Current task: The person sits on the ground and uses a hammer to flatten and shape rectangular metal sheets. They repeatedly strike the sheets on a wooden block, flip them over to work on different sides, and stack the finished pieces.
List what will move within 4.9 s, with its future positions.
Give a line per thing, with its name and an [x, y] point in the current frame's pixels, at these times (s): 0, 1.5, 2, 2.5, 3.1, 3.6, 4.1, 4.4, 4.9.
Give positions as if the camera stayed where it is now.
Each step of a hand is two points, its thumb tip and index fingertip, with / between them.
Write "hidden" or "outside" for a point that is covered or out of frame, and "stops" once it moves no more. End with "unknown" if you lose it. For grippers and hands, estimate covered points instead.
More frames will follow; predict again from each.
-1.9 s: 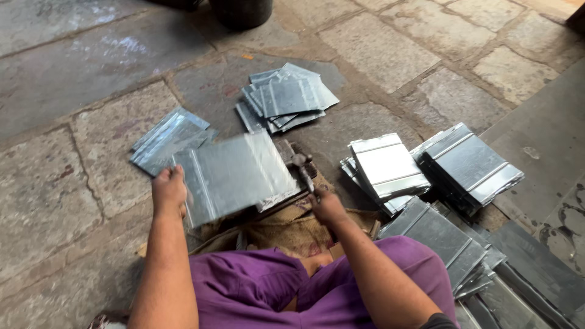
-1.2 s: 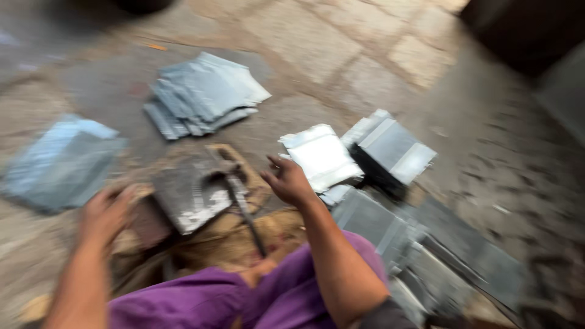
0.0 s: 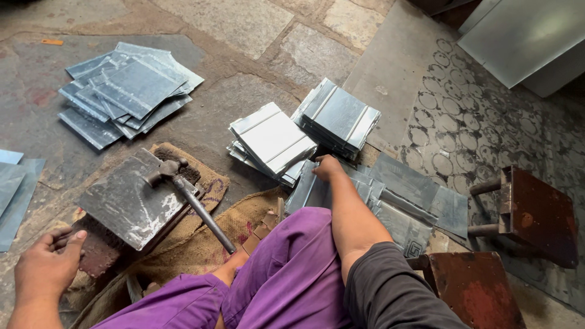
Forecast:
ball-peen hammer: [186, 193] [186, 193] [186, 193] [197, 191] [209, 186] [274, 168] [195, 148] [247, 185] [284, 174]
ribbed metal sheet: [329, 190] [208, 301] [64, 262] [65, 256] [61, 252] [41, 259] [38, 257] [45, 255] [45, 260]
left hand: [82, 235]/[68, 237] [171, 225]/[188, 231] [17, 251]/[32, 265] [50, 242]/[3, 260] [63, 236]/[21, 253] [46, 236]/[5, 253] [43, 235]/[18, 250] [47, 234]/[18, 251] [42, 234]/[7, 246]
right hand: [312, 171]/[316, 158] [234, 193]/[227, 188] [194, 168]/[185, 150] [197, 200]/[208, 185] [210, 186]/[211, 192] [248, 183]/[249, 163] [201, 176]/[205, 171] [203, 199]/[202, 188] [243, 183]/[238, 168]

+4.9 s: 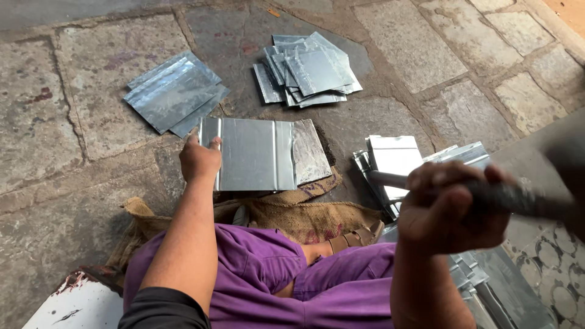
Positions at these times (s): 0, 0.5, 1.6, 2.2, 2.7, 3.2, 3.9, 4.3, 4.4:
ball-peen hammer: [507, 198] [391, 140] [367, 139] [331, 148] [323, 162] [317, 151] [346, 142] [314, 164] [335, 148]
left hand: [219, 136]/[195, 131] [215, 132]/[198, 137] [218, 132]/[198, 132] [213, 134]/[197, 138] [211, 136]/[199, 143] [202, 137]/[199, 147] stops
right hand: [430, 186]/[440, 171] [378, 167]/[379, 149] [361, 174]/[365, 165] [331, 167]/[333, 170] [324, 166]/[326, 161] [316, 161]/[321, 152] [344, 161]/[345, 153] [316, 173]/[317, 167] [335, 166]/[334, 157]

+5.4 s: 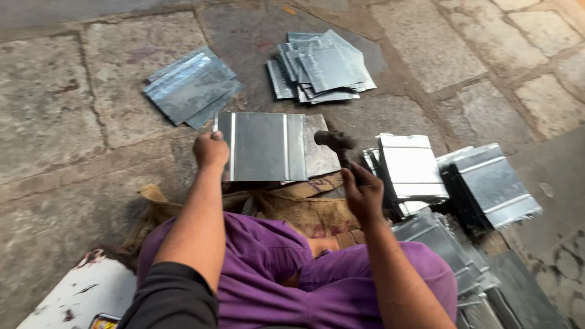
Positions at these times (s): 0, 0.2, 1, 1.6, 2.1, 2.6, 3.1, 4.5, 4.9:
ball-peen hammer: [345, 159] [330, 174] [375, 164] [352, 158] [324, 170] [324, 165] [329, 162] [414, 152] [357, 151]
ribbed metal sheet: [261, 146] [263, 149] [285, 152] [266, 142] [257, 139] [258, 138] [259, 142] [267, 143] [265, 142]
left hand: [220, 133]/[218, 141] [223, 133]/[220, 140] [218, 158]/[236, 133] [241, 136]/[228, 141] [237, 138]/[218, 142] [237, 136]/[219, 144] [237, 135]/[218, 138] [245, 138]/[221, 128] [245, 136]/[222, 130]
right hand: [343, 174]/[344, 167] [335, 179]/[339, 180] [371, 166]/[364, 171] [354, 174]/[357, 168] [335, 176]/[337, 165] [327, 173]/[329, 165] [331, 174]/[335, 165] [389, 176]/[394, 158] [351, 171]/[357, 156]

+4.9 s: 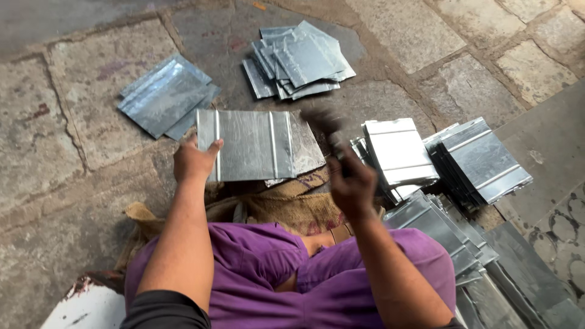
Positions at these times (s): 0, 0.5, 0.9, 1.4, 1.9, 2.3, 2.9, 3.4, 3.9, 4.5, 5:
ball-peen hammer: [335, 142] [317, 149] [311, 160] [316, 154] [310, 155] [348, 144] [324, 151] [324, 151] [332, 149] [308, 149] [318, 141]
left hand: [224, 142]/[200, 139] [224, 145]/[203, 142] [223, 147]/[204, 152] [223, 144]/[205, 151] [224, 143]/[198, 145] [228, 147]/[197, 137] [225, 147]/[200, 147] [225, 148]/[205, 150] [225, 146]/[197, 144] stops
right hand: [332, 162]/[336, 147] [322, 167]/[327, 152] [317, 167]/[318, 159] [315, 167]/[314, 160] [320, 161]/[322, 148] [338, 158]/[343, 144] [325, 162]/[325, 156] [324, 164]/[323, 159] [330, 159]/[328, 151] [314, 156]/[316, 148] [321, 153]/[320, 149]

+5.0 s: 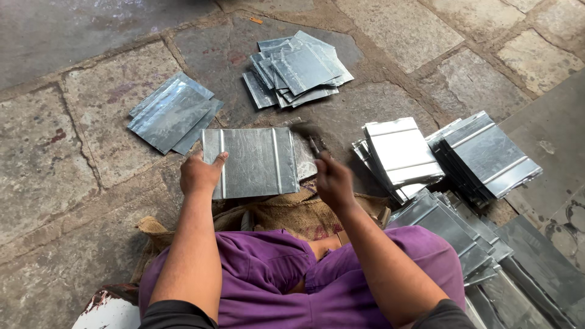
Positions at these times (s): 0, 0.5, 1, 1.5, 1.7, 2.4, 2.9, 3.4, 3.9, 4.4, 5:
ball-peen hammer: [314, 145] [322, 144] [321, 141] [331, 132] [311, 140] [326, 119] [307, 144] [318, 159] [327, 146] [339, 163] [307, 171]
ribbed metal sheet: [250, 163] [251, 162] [252, 164] [253, 163] [253, 166] [254, 168] [248, 159] [250, 164] [252, 151] [251, 151] [249, 146]
right hand: [317, 157]/[317, 153] [321, 156]/[320, 153] [320, 155]/[320, 149] [327, 150]/[329, 137] [314, 153]/[317, 141] [323, 145]/[323, 137] [312, 157]/[315, 151] [321, 173]/[323, 169] [332, 167]/[336, 162] [335, 183]/[331, 175] [316, 186]/[313, 179]

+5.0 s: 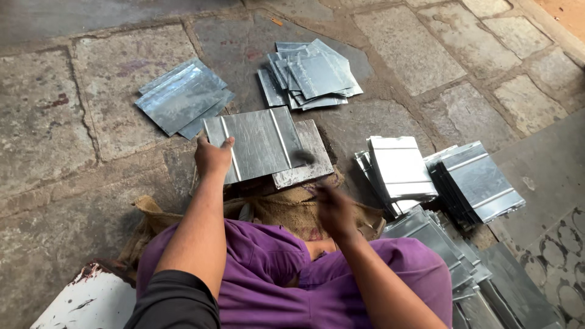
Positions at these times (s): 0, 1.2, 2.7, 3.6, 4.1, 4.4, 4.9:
ball-peen hammer: [314, 174] [307, 183] [391, 145] [313, 174] [331, 168] [366, 132] [347, 133]
ribbed metal sheet: [253, 144] [257, 152] [261, 152] stops
left hand: [233, 144]/[205, 144] [236, 145]/[208, 145] [239, 147]/[212, 144] [241, 145]/[215, 145] [240, 147]/[220, 151] [240, 146]/[218, 149] [239, 146]/[216, 145]
right hand: [321, 189]/[319, 182] [315, 193]/[314, 185] [366, 181]/[370, 167] [316, 188]/[318, 184] [324, 187]/[325, 180] [360, 169]/[359, 158] [346, 161]/[340, 159]

